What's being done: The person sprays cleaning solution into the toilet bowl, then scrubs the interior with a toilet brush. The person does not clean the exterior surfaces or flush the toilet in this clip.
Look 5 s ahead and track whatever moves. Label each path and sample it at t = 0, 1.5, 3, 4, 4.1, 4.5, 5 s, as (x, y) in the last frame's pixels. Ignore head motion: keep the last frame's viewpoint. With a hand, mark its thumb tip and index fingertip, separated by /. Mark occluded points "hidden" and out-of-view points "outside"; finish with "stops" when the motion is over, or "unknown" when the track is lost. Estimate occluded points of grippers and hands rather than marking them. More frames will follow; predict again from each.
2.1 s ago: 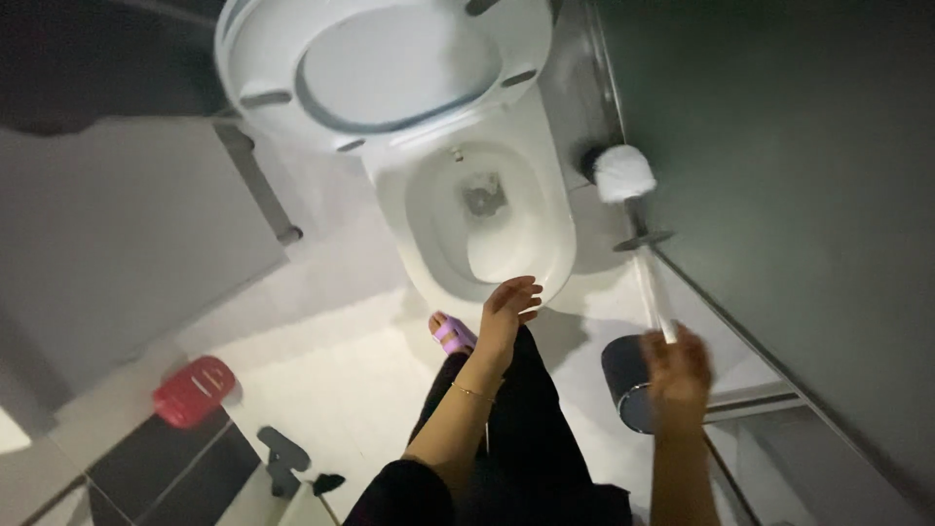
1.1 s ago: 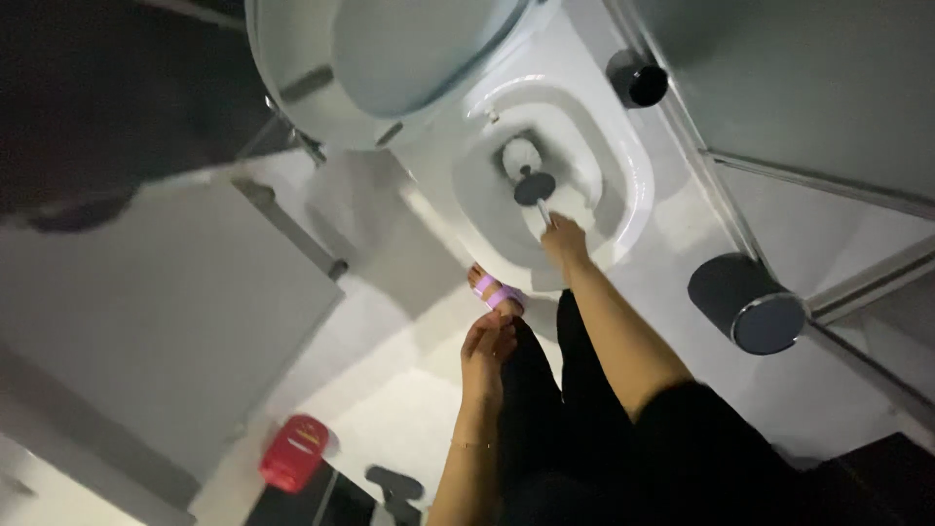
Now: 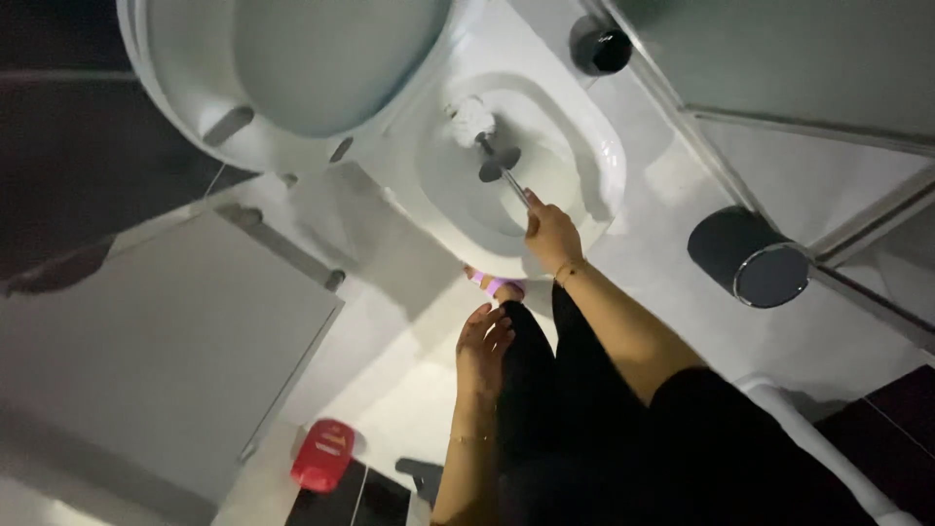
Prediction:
toilet brush with white bristles and dark guard: (500, 164) (533, 191) (607, 65) (561, 44) (565, 67) (554, 85) (503, 122)
right hand: (532, 224)/(525, 199) (585, 213)/(569, 206) (689, 51)/(657, 30) (656, 52)/(625, 38) (635, 59)/(600, 36) (609, 119)/(589, 89) (526, 175)/(520, 159)

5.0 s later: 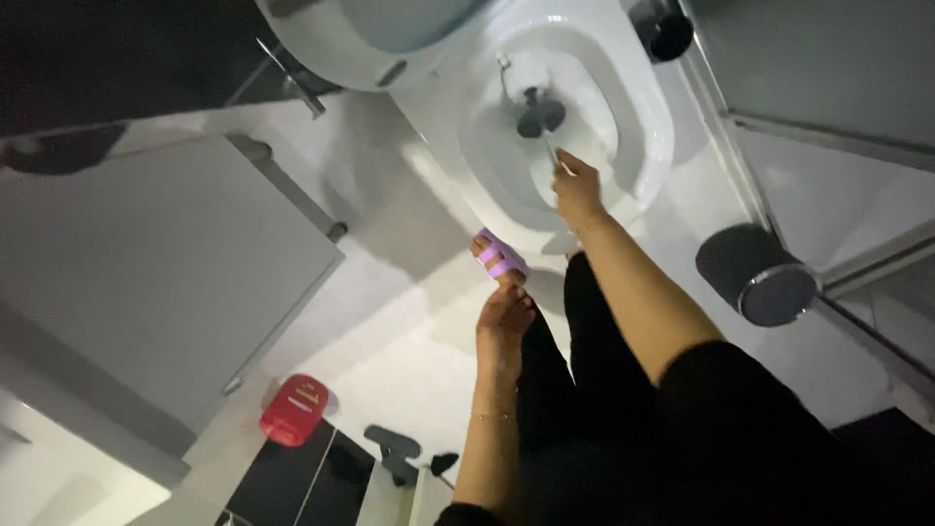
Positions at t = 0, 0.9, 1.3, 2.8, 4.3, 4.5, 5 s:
toilet brush with white bristles and dark guard: (542, 118) (562, 198) (586, 194) (572, 202) (521, 115) (523, 112) (510, 138)
left hand: (503, 297)/(508, 287) (511, 286)/(517, 278) (508, 285)/(515, 276) (514, 269)/(525, 252) (510, 319)/(515, 305) (513, 325)/(521, 316) (511, 328)/(517, 323)
right hand: (556, 175)/(552, 158) (602, 204)/(581, 200) (643, 209)/(612, 197) (615, 239)/(600, 222) (549, 159)/(548, 140) (548, 153)/(544, 139) (533, 191)/(538, 169)

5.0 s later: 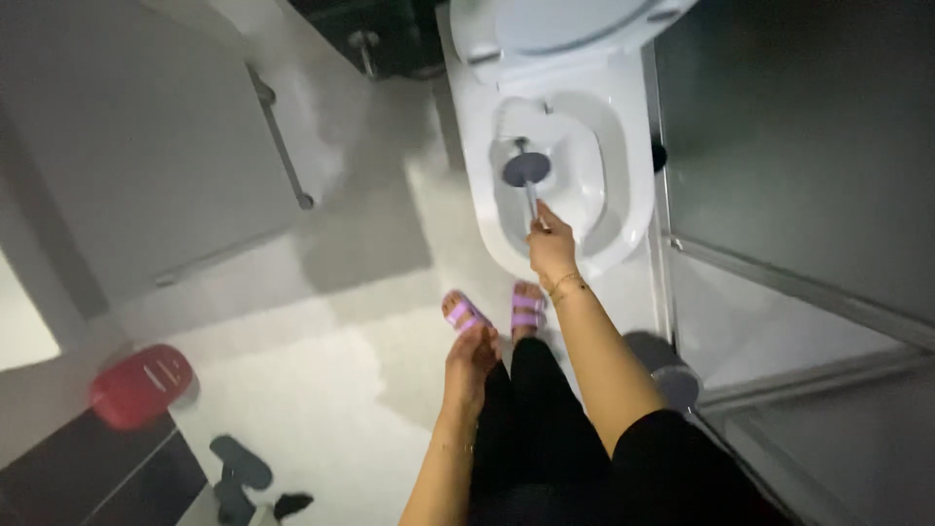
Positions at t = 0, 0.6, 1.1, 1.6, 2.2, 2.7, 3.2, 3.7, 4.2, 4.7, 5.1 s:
toilet brush with white bristles and dark guard: (526, 169) (551, 242) (548, 232) (553, 166) (548, 155) (581, 231) (618, 182) (608, 135) (542, 167) (569, 173) (532, 163)
left hand: (477, 328)/(482, 326) (475, 341)/(481, 330) (485, 340)/(489, 332) (475, 345)/(482, 339) (478, 345)/(490, 337) (487, 335)/(497, 326) (484, 339)/(490, 332) (494, 321)/(500, 311) (482, 227)/(485, 220) (476, 230)/(477, 220) (471, 235)/(471, 227)
right hand: (530, 219)/(537, 205) (580, 276)/(568, 262) (577, 263)/(570, 251) (575, 212)/(571, 200) (578, 165)/(574, 156) (632, 238)/(623, 235) (659, 194)/(655, 197) (644, 159)/(628, 143) (584, 212)/(570, 180) (570, 217)/(573, 204) (539, 204)/(538, 195)

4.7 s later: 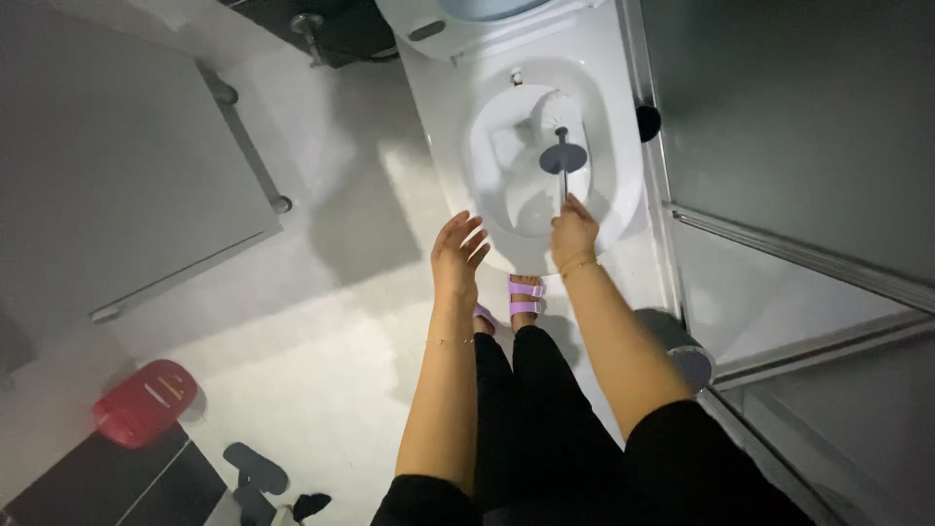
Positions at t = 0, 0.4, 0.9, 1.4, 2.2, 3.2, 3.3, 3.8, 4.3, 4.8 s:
toilet brush with white bristles and dark guard: (562, 158) (524, 150) (527, 132) (604, 92) (631, 201) (626, 202) (601, 239) (576, 254) (588, 295) (521, 212)
left hand: (463, 223)/(464, 212) (458, 228)/(459, 219) (447, 231)/(450, 224) (454, 245)/(462, 231) (452, 247)/(460, 238) (455, 259)/(461, 249) (457, 260)/(462, 250) (456, 270)/(460, 261) (468, 274)/(471, 264) (470, 279)/(474, 272)
right hand: (566, 204)/(569, 190) (534, 192)/(533, 183) (538, 177)/(530, 169) (653, 114)/(638, 94) (706, 190)/(705, 186) (667, 265)/(645, 234) (642, 285)/(622, 251) (632, 302)/(607, 274) (620, 370)/(608, 321) (548, 260)/(540, 230)

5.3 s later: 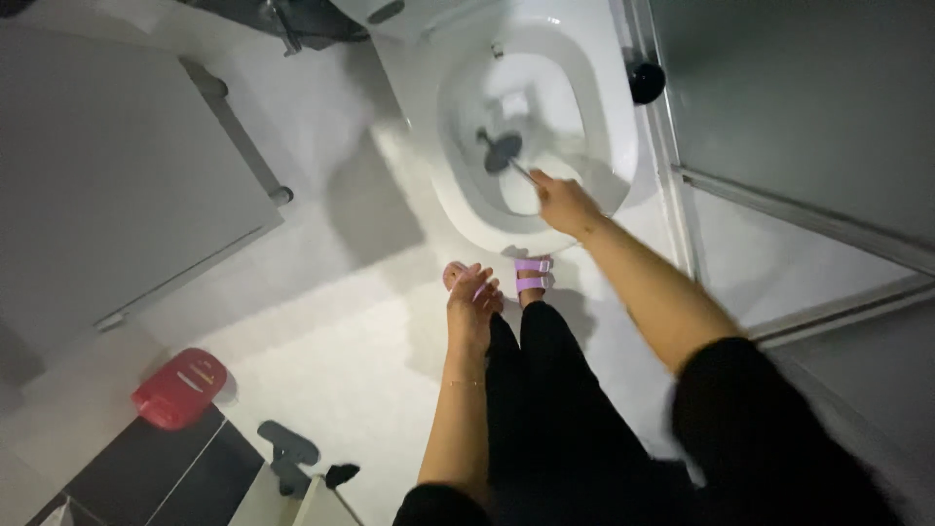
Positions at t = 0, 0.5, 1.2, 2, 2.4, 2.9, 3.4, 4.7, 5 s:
toilet brush with white bristles and dark guard: (503, 153) (497, 161) (493, 117) (489, 146) (498, 184) (533, 232) (603, 184) (534, 81) (520, 97)
left hand: (472, 271)/(477, 264) (455, 277)/(458, 266) (447, 281)/(450, 274) (454, 281)/(460, 279) (459, 282)/(462, 280) (457, 278)/(463, 271) (449, 275)/(455, 266) (444, 280)/(457, 276) (451, 283)/(457, 275)
right hand: (547, 200)/(530, 187) (522, 200)/(514, 184) (506, 164)/(507, 152) (508, 201)/(501, 186) (529, 238)/(520, 213) (565, 267)/(551, 236) (635, 230)/(621, 202) (578, 105)/(565, 84) (581, 104)/(559, 98)

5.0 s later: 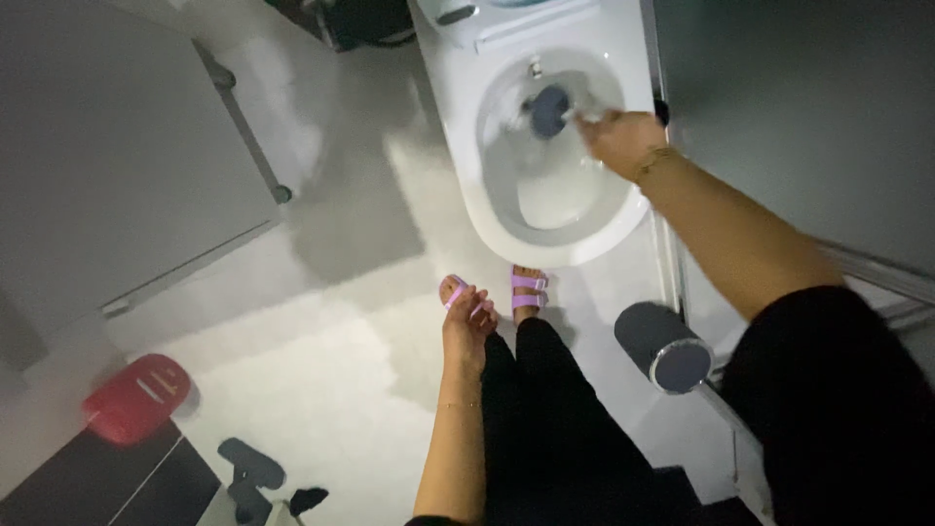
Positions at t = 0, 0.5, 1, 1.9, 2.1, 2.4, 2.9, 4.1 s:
toilet brush with white bristles and dark guard: (551, 111) (560, 88) (610, 158) (564, 203) (605, 179) (582, 201) (529, 149) (541, 128)
right hand: (610, 126)/(589, 117) (607, 120)/(590, 108) (647, 173)/(644, 160) (619, 217)/(600, 206) (639, 213)/(623, 195) (623, 214)/(617, 207) (556, 207)/(554, 183) (548, 175)/(546, 166)

